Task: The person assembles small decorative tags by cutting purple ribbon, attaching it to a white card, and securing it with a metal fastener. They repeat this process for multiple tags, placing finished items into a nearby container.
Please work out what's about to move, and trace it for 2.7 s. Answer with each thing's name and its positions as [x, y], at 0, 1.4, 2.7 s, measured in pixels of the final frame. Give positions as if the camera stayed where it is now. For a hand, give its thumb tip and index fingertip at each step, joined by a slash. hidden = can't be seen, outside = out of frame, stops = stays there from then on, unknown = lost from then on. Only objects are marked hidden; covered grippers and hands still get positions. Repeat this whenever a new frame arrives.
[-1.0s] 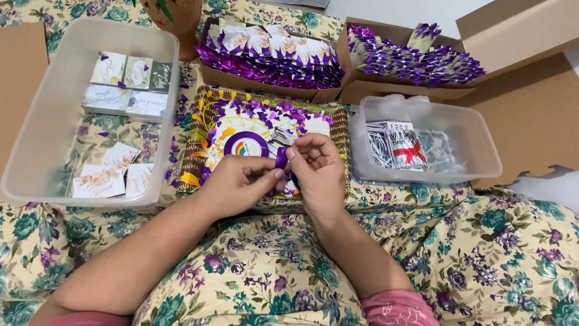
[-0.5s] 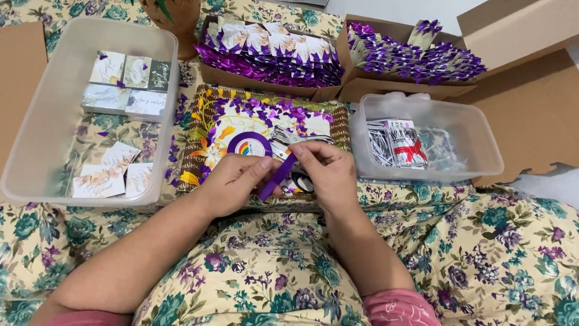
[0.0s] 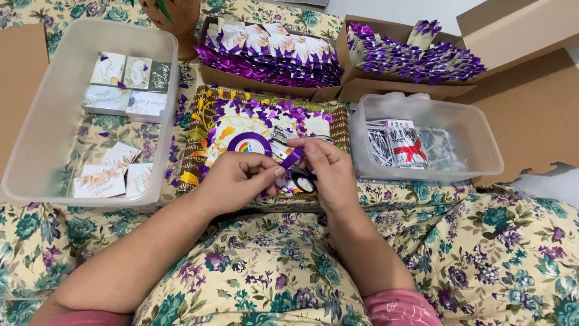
short strip of purple ribbon: [289, 160] [289, 163] [279, 180]
right hand: [306, 142]/[293, 142] [301, 147]/[303, 146] [301, 152]/[301, 151]

